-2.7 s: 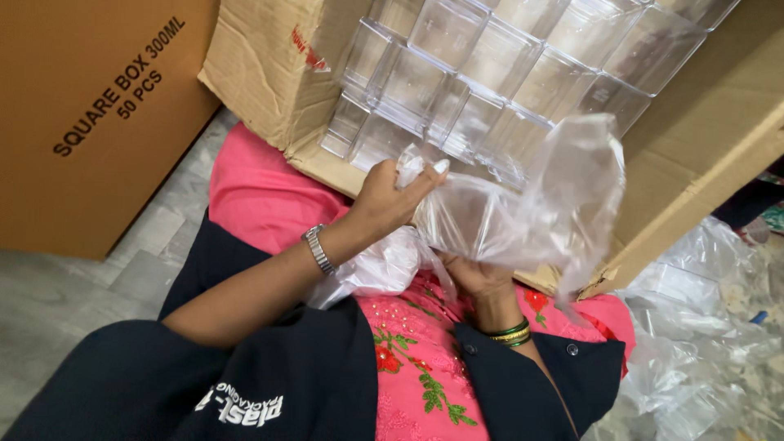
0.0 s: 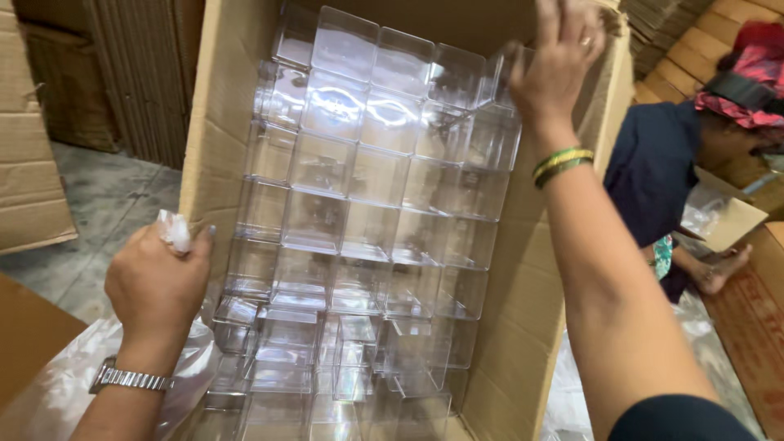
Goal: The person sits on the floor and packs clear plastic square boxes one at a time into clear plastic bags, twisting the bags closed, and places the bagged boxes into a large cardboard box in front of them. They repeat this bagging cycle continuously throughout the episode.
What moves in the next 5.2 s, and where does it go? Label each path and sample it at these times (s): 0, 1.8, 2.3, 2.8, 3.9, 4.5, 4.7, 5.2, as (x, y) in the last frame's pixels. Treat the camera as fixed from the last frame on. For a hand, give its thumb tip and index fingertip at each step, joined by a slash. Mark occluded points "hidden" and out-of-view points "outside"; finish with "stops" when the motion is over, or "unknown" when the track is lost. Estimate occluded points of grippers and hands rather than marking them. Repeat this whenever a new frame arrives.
bunch of clear plastic bags: (129, 355) hidden hidden (265, 419) outside outside outside outside
clear plastic square box: hidden hidden hidden hidden (445, 341) (449, 342) outside outside
large cardboard box of clear containers: (380, 233) hidden hidden (348, 350) stops

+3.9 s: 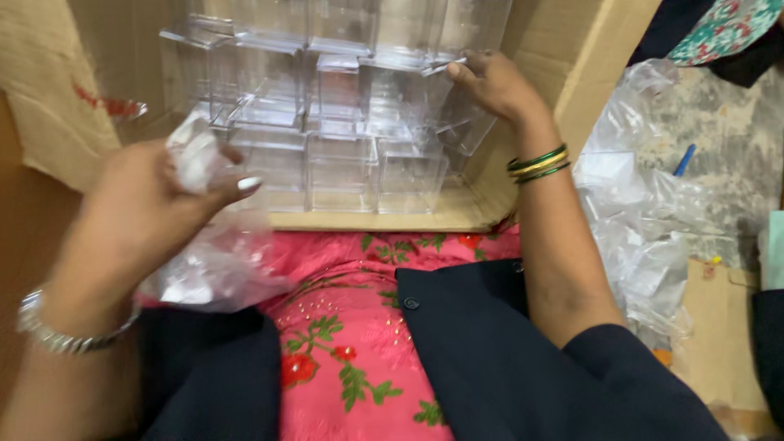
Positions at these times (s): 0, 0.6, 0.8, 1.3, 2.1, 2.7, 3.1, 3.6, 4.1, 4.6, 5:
bunch of clear plastic bags: (214, 245) (271, 284) (288, 292) (279, 283) (279, 299) (235, 321) (223, 330) (230, 328) (261, 308) (315, 237) (324, 275)
clear plastic square box: (456, 104) (454, 95) (387, 187) (317, 221) (325, 231) (341, 235) (344, 252) (342, 251) (340, 235) (409, 184) (404, 216)
clear plastic square lid: hidden hidden hidden hidden (416, 219) (378, 238) (377, 260) (376, 261) (367, 246) hidden hidden
clear plastic bag: hidden hidden hidden hidden hidden hidden hidden hidden hidden (358, 226) (363, 261)
left hand: (244, 190)/(231, 171) (315, 211)/(315, 208) (260, 198)/(347, 200) (294, 217)/(333, 198) (298, 229)/(338, 188) (348, 263)/(350, 204) (351, 271)/(362, 214) (352, 264)/(365, 211) (349, 248)/(349, 186) (333, 189)/(334, 162) (318, 199)/(333, 146)
right hand: (451, 73)/(463, 65) (461, 94)/(496, 66) (385, 206)/(416, 170) (451, 140)/(453, 112) (412, 238)/(422, 225) (371, 277)/(407, 166) (366, 296)/(385, 194) (365, 291)/(385, 193) (359, 286)/(382, 183) (374, 212)/(426, 163) (394, 212)/(393, 197)

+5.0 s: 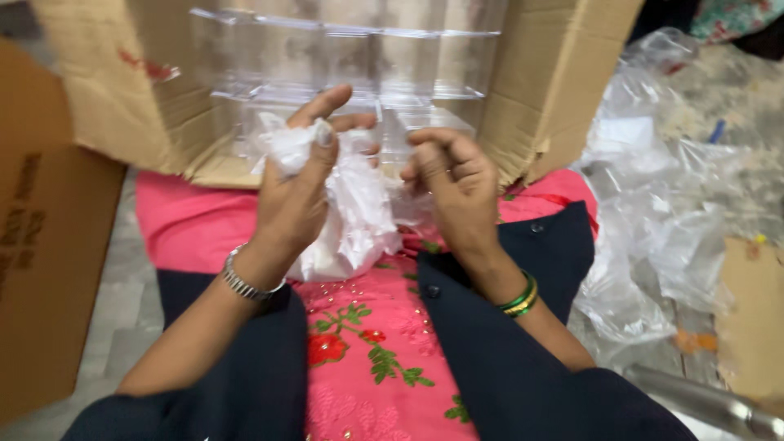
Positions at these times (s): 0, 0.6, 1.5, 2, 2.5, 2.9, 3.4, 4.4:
bunch of clear plastic bags: (337, 214) (340, 218) (357, 238) (346, 226) (352, 221) (350, 230) (304, 226) (299, 221)
clear plastic square box: (414, 165) (411, 178) (428, 215) (420, 204) (410, 187) (428, 231) (576, 206) (659, 247)
clear plastic bag: (374, 202) (384, 185) (423, 208) (427, 194) (412, 176) (435, 221) (574, 183) (666, 253)
left hand: (328, 132)/(343, 93) (359, 154)/(344, 133) (392, 169)/(375, 162) (363, 145)/(374, 152) (389, 126)/(388, 114) (396, 166)/(395, 174) (368, 225)/(367, 215) (384, 190)/(381, 190)
right hand: (403, 161)/(402, 149) (412, 161)/(413, 127) (481, 166)/(466, 187) (522, 161)/(509, 167) (470, 142)/(455, 139) (468, 198)/(455, 153) (622, 204)/(616, 188) (581, 205)/(626, 225)

